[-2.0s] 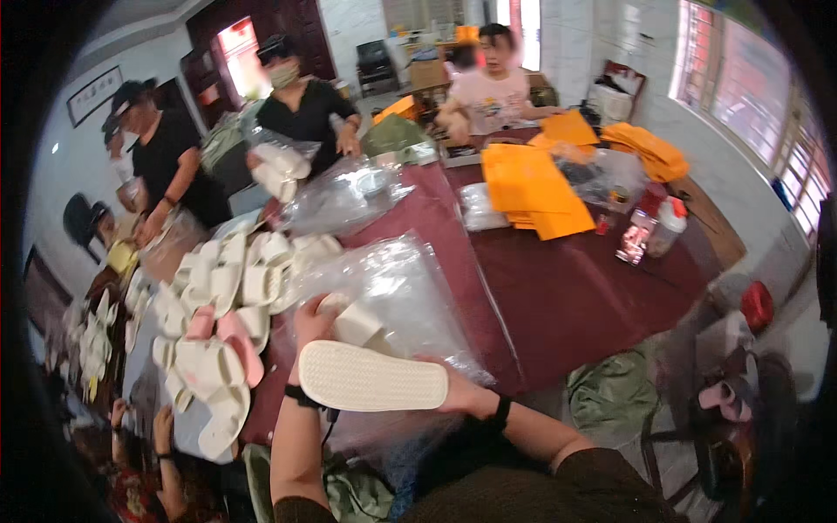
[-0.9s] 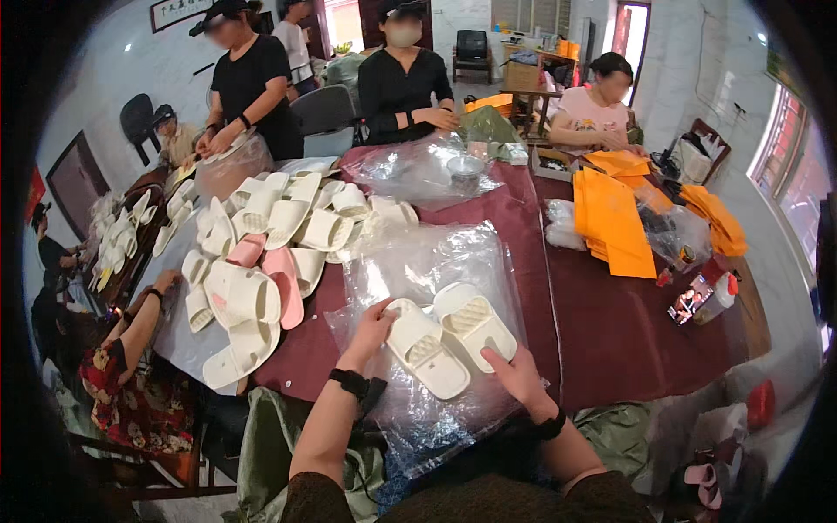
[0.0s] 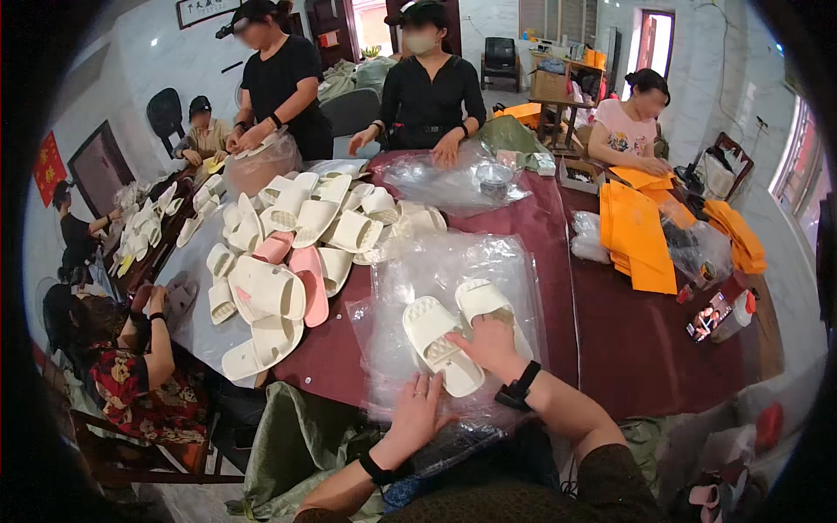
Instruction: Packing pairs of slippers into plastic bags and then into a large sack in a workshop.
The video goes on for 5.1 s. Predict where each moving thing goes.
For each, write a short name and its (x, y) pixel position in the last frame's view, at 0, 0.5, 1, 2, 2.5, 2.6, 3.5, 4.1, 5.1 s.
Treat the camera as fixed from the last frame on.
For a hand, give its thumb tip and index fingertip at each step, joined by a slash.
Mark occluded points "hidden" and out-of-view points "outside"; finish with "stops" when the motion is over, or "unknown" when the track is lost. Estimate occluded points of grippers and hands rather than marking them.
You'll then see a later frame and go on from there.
pair of cream slippers: (466, 335) (495, 318) (499, 333) (523, 363) (495, 394) (485, 404) (508, 373) (463, 309) (452, 333)
clear plastic bag: (447, 327) (447, 327) (447, 327) (455, 318) (465, 315) (463, 316) (462, 322) (455, 325) (458, 330)
left hand: (453, 415)/(437, 373) (450, 403)/(448, 362) (456, 353)/(449, 322) (452, 389)/(458, 361) (452, 373)/(457, 361) (449, 368)/(452, 361) (474, 379)/(484, 367) (473, 415)/(485, 401) (428, 375)/(411, 353)
right hand: (450, 339)/(478, 325) (504, 314)/(514, 320) (509, 333)/(519, 339) (535, 365)/(537, 364) (509, 401)/(509, 391) (500, 413)/(501, 403) (509, 380)/(521, 386) (460, 331)/(474, 316) (495, 366)/(503, 343)

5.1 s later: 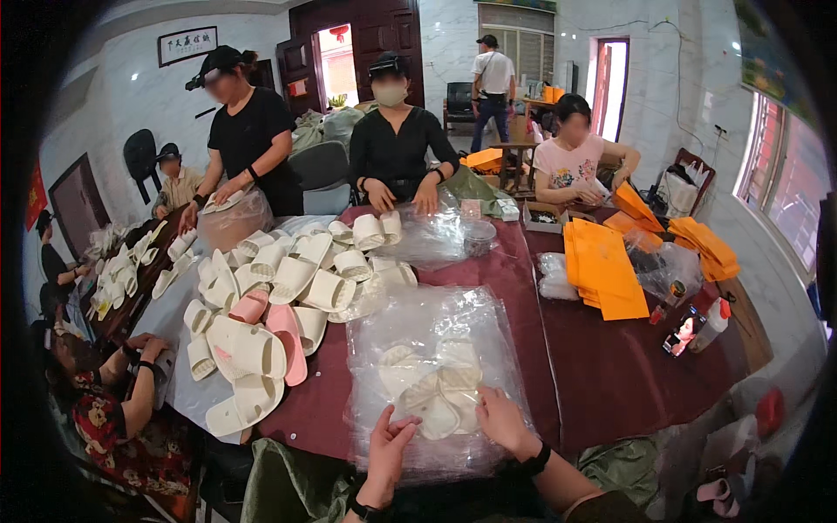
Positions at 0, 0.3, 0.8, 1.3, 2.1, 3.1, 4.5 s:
pair of cream slippers: (430, 384) (434, 392) (429, 386) (414, 400) (241, 495) hidden hidden
clear plastic bag: (435, 382) (439, 401) (432, 397) (423, 405) (247, 501) hidden hidden
pair of gray slippers: hidden hidden hidden hidden hidden (297, 323) (357, 305)
left hand: (412, 426)/(393, 406) (404, 421)/(411, 417) (437, 442)/(427, 424) (414, 454)/(414, 438) outside/(204, 508) (303, 448)/(299, 447) (311, 321)/(316, 303)
right hand: (476, 411)/(482, 389) (476, 401)/(466, 388) (455, 431)/(440, 415) (495, 389)/(491, 381) (470, 425)/(476, 397) (468, 427)/(479, 398) (462, 428)/(475, 402)

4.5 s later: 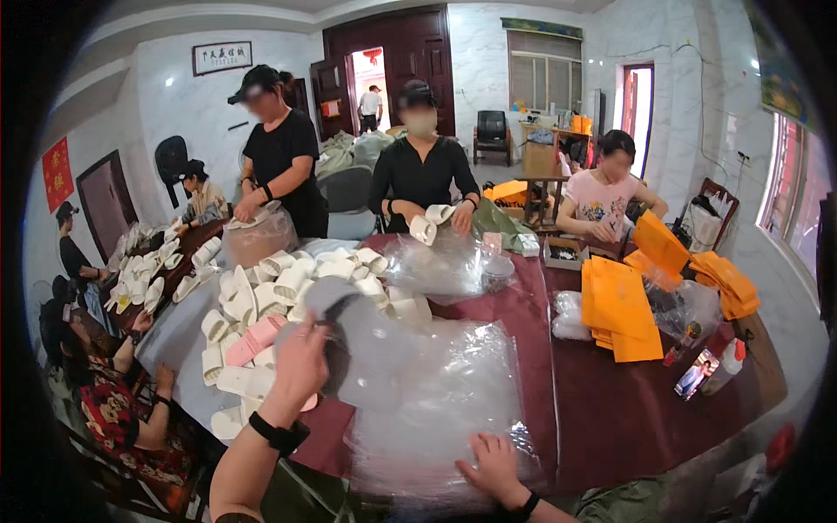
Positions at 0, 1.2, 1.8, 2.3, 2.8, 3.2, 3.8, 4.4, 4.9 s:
pair of gray slippers: (364, 336) (449, 415) (499, 404) (545, 424) (505, 449) (524, 445) (510, 478) (492, 484) (472, 452)
left hand: (317, 349)/(323, 332) (428, 468)/(415, 446) (447, 470)/(419, 429) (444, 453)/(411, 402) (430, 463)/(432, 433) (427, 464)/(431, 450) (441, 459)/(438, 446) (447, 456)/(448, 449) (470, 471)/(474, 464)
right hand: (458, 462)/(474, 438) (452, 425)/(468, 415) (511, 399)/(515, 394) (557, 428)/(561, 411) (514, 456)/(524, 452) (538, 454)/(543, 447) (528, 487)/(526, 470) (510, 493)/(519, 486) (491, 467)/(497, 463)

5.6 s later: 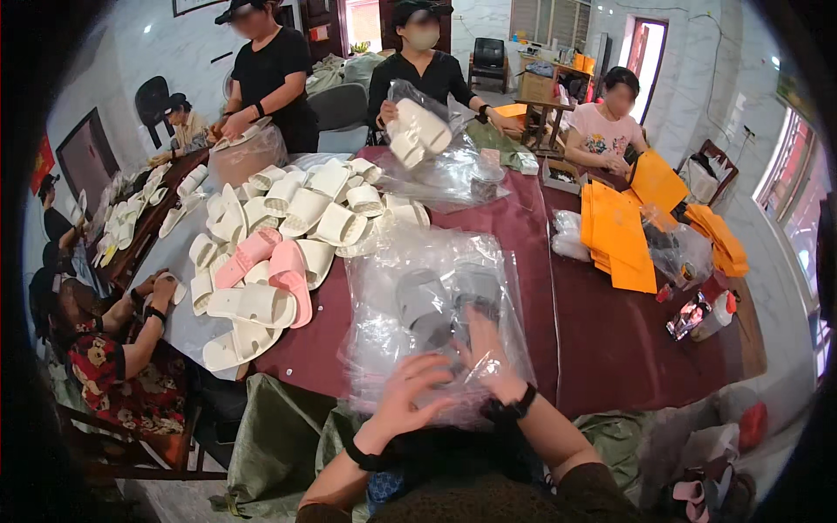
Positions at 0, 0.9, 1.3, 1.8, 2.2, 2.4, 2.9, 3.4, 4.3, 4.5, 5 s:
pair of gray slippers: (449, 311) (445, 329) (442, 328) (393, 344) (256, 439) (272, 456) hidden hidden hidden hidden hidden
clear plastic bag: (441, 324) (444, 336) (449, 341) (389, 355) (258, 433) (274, 454) hidden hidden hidden hidden hidden
pair of cream slippers: (247, 323) (247, 323) (247, 323) (247, 323) (247, 323) (247, 323) (247, 323) (245, 323) (281, 291) (390, 300) (446, 314)
left hand: (448, 393)/(449, 377) (405, 366)/(399, 353) (412, 365)/(414, 358) (353, 396)/(353, 376) (246, 485)/(234, 455) (263, 479)/(251, 456) (347, 472)/(342, 470) (263, 344)/(236, 325) (248, 304)/(259, 289) (340, 307)/(361, 295) (447, 321)/(423, 303)
right hand: (457, 337)/(471, 318) (503, 359)/(507, 344) (485, 362)/(489, 357) (470, 370)/(477, 344) (467, 380)/(474, 348) (469, 381)/(475, 348) (463, 384)/(470, 351) stops

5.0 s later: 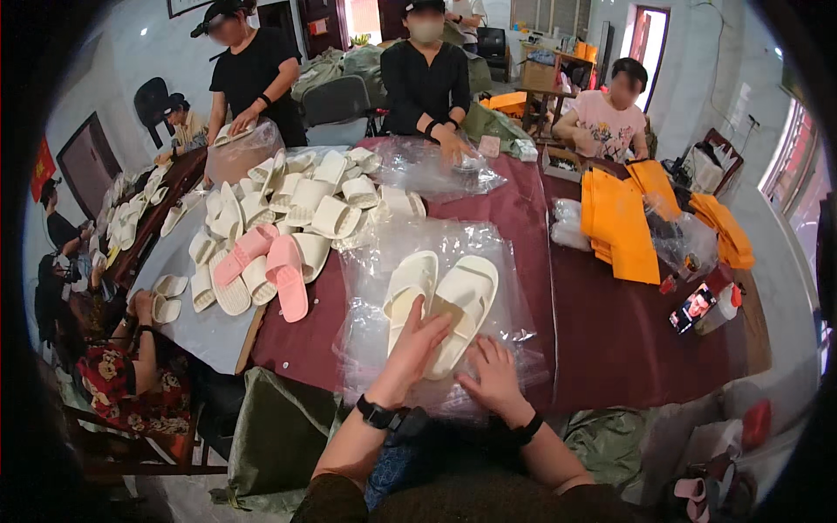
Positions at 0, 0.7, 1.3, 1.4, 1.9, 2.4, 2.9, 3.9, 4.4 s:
pair of cream slippers: (441, 309) (441, 308) (448, 313) (450, 312) (496, 293) (544, 347) (500, 381) (551, 368) (478, 391)
left hand: (440, 316)/(417, 298) (435, 390)/(419, 347) (437, 390)/(430, 348) (437, 392)/(432, 351) (439, 394)/(427, 360) (430, 379)/(443, 346) (428, 338)/(405, 297) (434, 355)/(435, 344) (426, 338)/(429, 331)
right hand: (458, 377)/(470, 347) (488, 330)/(495, 325) (454, 322)/(470, 315) (440, 313)/(461, 312) (514, 285)/(511, 302) (571, 346)/(556, 354) (519, 378)/(517, 378) (572, 372)/(565, 369) (496, 403)/(506, 404)

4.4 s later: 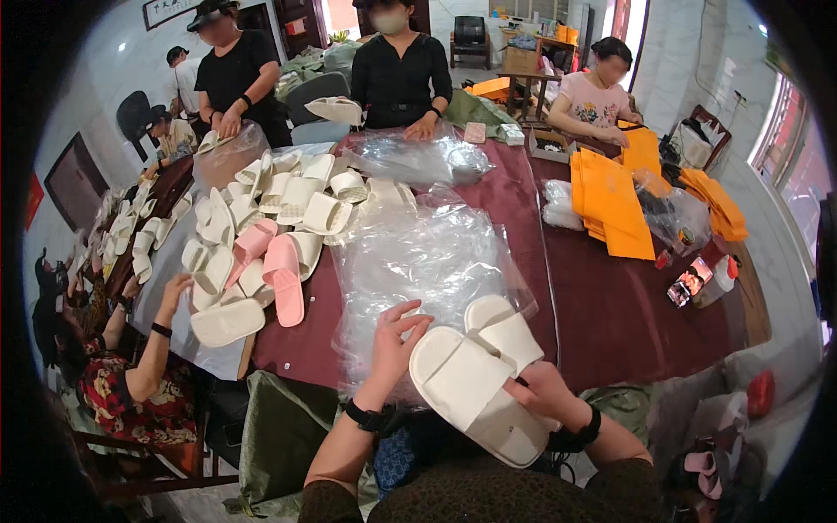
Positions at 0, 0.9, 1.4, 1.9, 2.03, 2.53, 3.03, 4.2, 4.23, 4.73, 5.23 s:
pair of cream slippers: (483, 375) (458, 358) (445, 332) (436, 328) (430, 331) (449, 303) (443, 309) stops
clear plastic bag: (429, 298) (420, 315) (424, 319) (433, 313) (430, 314) (431, 312) (430, 311) (429, 311) (433, 310) stops
left hand: (426, 325)/(429, 318) (470, 370)/(477, 362) (475, 377)/(481, 369) (360, 337)/(388, 323) (368, 346)/(422, 329) (424, 366)/(428, 359) (417, 363)/(388, 321) (399, 369)/(380, 342) (396, 369)/(378, 341) (410, 411)/(407, 371) (396, 359)/(401, 357)
right hand: (501, 385)/(511, 386) (475, 359)/(489, 363) (448, 337)/(463, 339) (443, 322)/(458, 336) (438, 321)/(450, 337) (442, 301)/(456, 302) (490, 360)/(515, 315) (500, 360)/(509, 331) (508, 358)/(514, 329) (512, 372)/(508, 348) (510, 330)/(510, 331)

